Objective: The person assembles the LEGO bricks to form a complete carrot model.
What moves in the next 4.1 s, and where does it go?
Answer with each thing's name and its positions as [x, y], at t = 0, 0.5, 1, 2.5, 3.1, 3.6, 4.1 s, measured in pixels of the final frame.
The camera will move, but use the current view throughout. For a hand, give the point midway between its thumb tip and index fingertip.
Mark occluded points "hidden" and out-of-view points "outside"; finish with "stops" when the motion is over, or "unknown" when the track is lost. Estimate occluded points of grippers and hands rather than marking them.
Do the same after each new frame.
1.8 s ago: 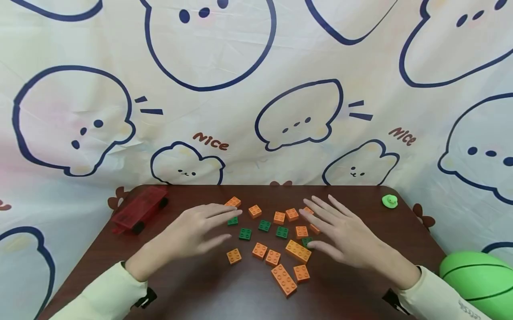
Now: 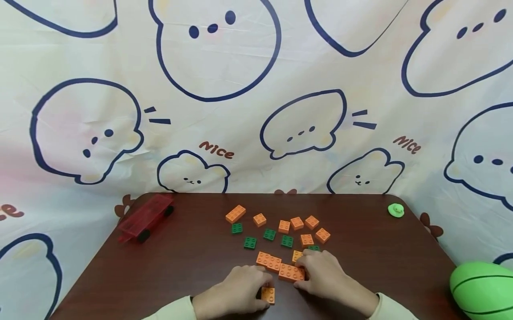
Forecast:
long orange brick: [292, 273] [291, 271] [293, 267] [273, 285] stops
right hand: [288, 280] [288, 276] [289, 272] [266, 291] stops

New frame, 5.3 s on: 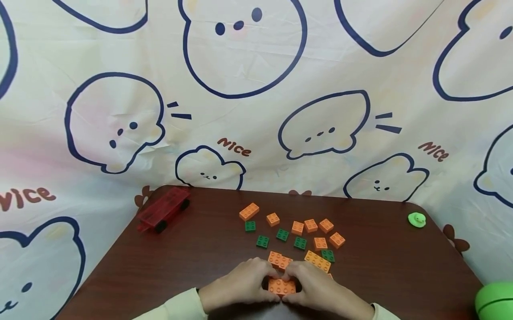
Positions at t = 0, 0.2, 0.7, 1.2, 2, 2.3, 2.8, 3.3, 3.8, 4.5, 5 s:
long orange brick: [249, 212] [249, 212] [251, 210] [251, 208] [267, 259] [266, 274] [269, 282] stops
left hand: [278, 292] [277, 259] [249, 210] [248, 207] [270, 261] [271, 278] [273, 287] stops

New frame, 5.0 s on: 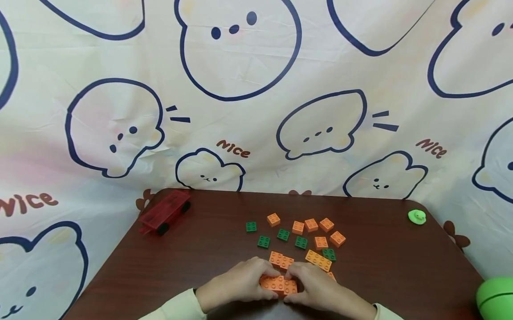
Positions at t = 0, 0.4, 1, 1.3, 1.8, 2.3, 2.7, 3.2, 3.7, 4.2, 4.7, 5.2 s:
long yellow-orange brick: [318, 260] [318, 260] [317, 258] [316, 259] [315, 258] [314, 258] [310, 256] [304, 264] [300, 274] [297, 279] stops
right hand: [278, 292] [280, 285] [306, 261] [307, 262] [306, 263] [304, 261] [298, 258] [291, 268] [285, 277] [281, 282] [280, 288] [282, 288]

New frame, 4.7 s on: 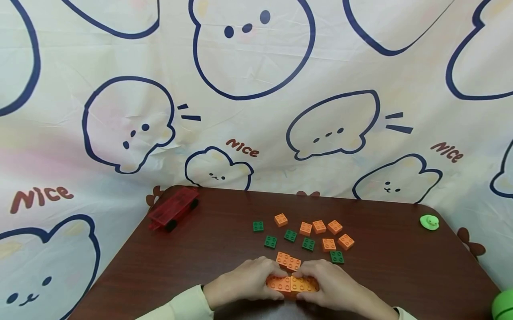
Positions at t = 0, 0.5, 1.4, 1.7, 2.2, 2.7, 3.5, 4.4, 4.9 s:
left hand: [282, 289] [282, 289] [283, 288] [282, 288] [283, 288] [282, 289] [286, 266] [279, 221] [276, 227]

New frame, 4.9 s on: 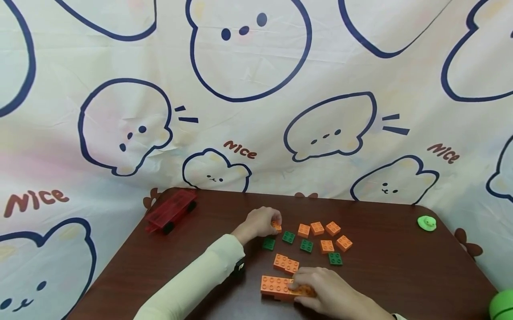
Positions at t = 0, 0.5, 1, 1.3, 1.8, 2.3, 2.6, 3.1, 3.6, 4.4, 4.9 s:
small orange square brick: [277, 224] [274, 225] [270, 228] [272, 235] [270, 259] [271, 276] [269, 281] stops
left hand: [274, 229] [274, 226] [270, 230] [270, 238] [270, 261] [271, 279] [269, 285] [266, 285] [265, 285] [267, 280] [267, 280]

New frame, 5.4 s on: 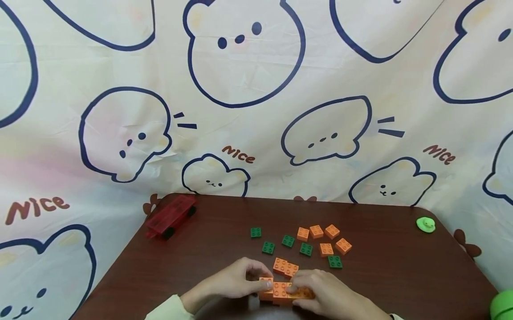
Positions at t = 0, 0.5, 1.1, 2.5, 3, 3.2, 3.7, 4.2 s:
long orange brick: [284, 302] [288, 302] [295, 301] stops
small orange square brick: [343, 246] [343, 246] [343, 245] [345, 247] [334, 256] [324, 271] [318, 285] [315, 285]
left hand: [268, 283] [276, 289] [288, 291] stops
right hand: [284, 300] [308, 257] [338, 246] [337, 250] [324, 261] [315, 275] [308, 291] [304, 292]

